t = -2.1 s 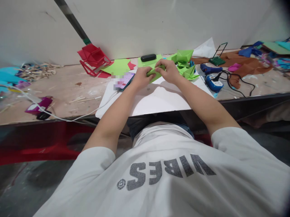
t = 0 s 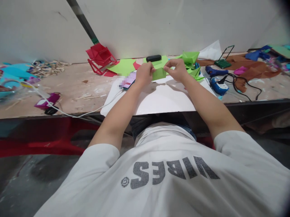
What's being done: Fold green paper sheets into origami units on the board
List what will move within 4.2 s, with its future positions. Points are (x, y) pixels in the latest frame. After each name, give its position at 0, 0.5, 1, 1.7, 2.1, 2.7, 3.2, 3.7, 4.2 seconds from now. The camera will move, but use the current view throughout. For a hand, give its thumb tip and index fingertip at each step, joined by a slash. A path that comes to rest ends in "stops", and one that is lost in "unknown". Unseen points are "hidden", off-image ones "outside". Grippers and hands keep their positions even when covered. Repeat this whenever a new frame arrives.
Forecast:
green folded paper unit: (159, 73) (162, 67) (162, 69) (162, 74) (158, 76) (158, 73) stops
left hand: (158, 65)/(151, 70) (159, 63)/(156, 67) (161, 64)/(156, 68) (162, 70)/(156, 72) (162, 69)/(154, 73) (159, 69)/(155, 73) (159, 68)/(154, 68) (160, 66)/(155, 68) (158, 66)/(153, 68)
right hand: (159, 69)/(165, 69) (164, 64)/(165, 66) (164, 63)/(163, 59) (158, 65)/(163, 64) (157, 70)/(162, 67) (158, 67)/(163, 67) (158, 66)/(162, 66) (158, 68)/(161, 68) (155, 70)/(161, 70)

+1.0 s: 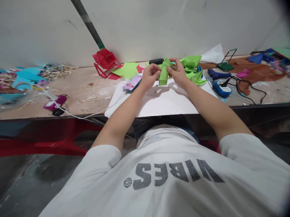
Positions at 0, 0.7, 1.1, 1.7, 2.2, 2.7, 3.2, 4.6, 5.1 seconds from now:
green folded paper unit: (164, 72) (164, 77) (160, 78) (160, 76) (161, 74) (161, 74) (160, 76) (165, 71) (164, 65)
left hand: (163, 67)/(159, 71) (164, 73)/(158, 75) (164, 72)/(157, 75) (161, 72)/(157, 76) (162, 71)/(157, 71) (162, 70)/(157, 71) (160, 69)/(155, 71) (161, 72)/(160, 70) (156, 70)/(155, 66)
right hand: (167, 66)/(166, 62) (160, 68)/(165, 67) (160, 73)/(164, 70) (160, 70)/(165, 70) (160, 69)/(164, 69) (160, 71)/(164, 71) (158, 73)/(163, 73) (165, 66)/(169, 69) (167, 60)/(169, 64)

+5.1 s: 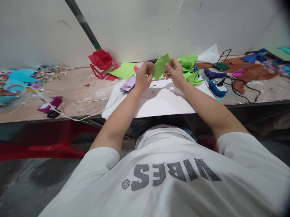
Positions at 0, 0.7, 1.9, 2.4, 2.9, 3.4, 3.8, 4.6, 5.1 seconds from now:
green folded paper unit: (161, 66) (161, 67) (158, 73) (157, 73) (156, 74) (157, 73) (156, 74) (157, 78) (158, 78)
left hand: (153, 70)/(152, 67) (158, 72)/(155, 75) (158, 72)/(154, 73) (156, 69)/(152, 72) (157, 70)/(152, 74) (156, 70)/(154, 73) (155, 67)/(151, 72) (158, 70)/(153, 74) (159, 72)/(155, 73)
right hand: (163, 61)/(166, 64) (160, 66)/(166, 62) (159, 68)/(163, 66) (157, 69)/(160, 69) (156, 71)/(160, 71) (159, 68)/(162, 70) (157, 71)/(159, 72) (155, 73)/(161, 75) (154, 73)/(162, 76)

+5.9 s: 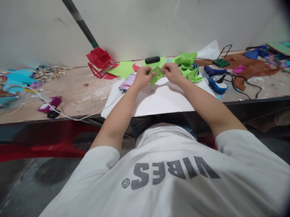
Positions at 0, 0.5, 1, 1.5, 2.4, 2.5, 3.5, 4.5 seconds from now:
green folded paper unit: hidden hidden hidden hidden (193, 75) (193, 75) hidden (159, 70)
left hand: (157, 72)/(149, 75) (155, 72)/(148, 75) (160, 74)/(153, 77) (158, 69)/(154, 74) (162, 68)/(156, 73) (161, 70)/(155, 74) (159, 73)/(154, 75) (160, 65)/(159, 74)
right hand: (158, 70)/(163, 72) (159, 69)/(165, 72) (158, 70)/(163, 73) (157, 71)/(162, 73) (156, 62)/(161, 68) (158, 58)/(163, 66) (167, 68)/(167, 61) (165, 77)/(164, 81)

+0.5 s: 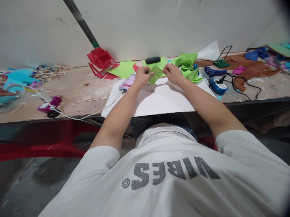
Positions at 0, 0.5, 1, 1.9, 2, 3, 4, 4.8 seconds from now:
green folded paper unit: hidden hidden hidden (193, 75) (193, 75) hidden (159, 71) hidden
left hand: (155, 72)/(148, 75) (160, 74)/(154, 77) (159, 70)/(154, 74) (162, 69)/(156, 73) (161, 71)/(155, 75) (160, 73)/(154, 75) (161, 65)/(159, 75) (153, 63)/(148, 71)
right hand: (160, 70)/(165, 72) (159, 70)/(163, 73) (158, 72)/(162, 74) (156, 62)/(161, 69) (159, 58)/(164, 66) (167, 68)/(168, 61) (165, 77)/(164, 81) (184, 59)/(190, 48)

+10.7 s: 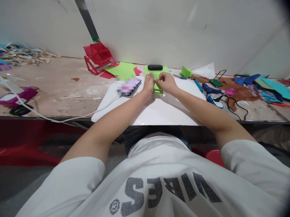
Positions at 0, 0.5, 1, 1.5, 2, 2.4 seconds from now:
green folded paper unit: (186, 72) (172, 79) (154, 87) hidden hidden hidden

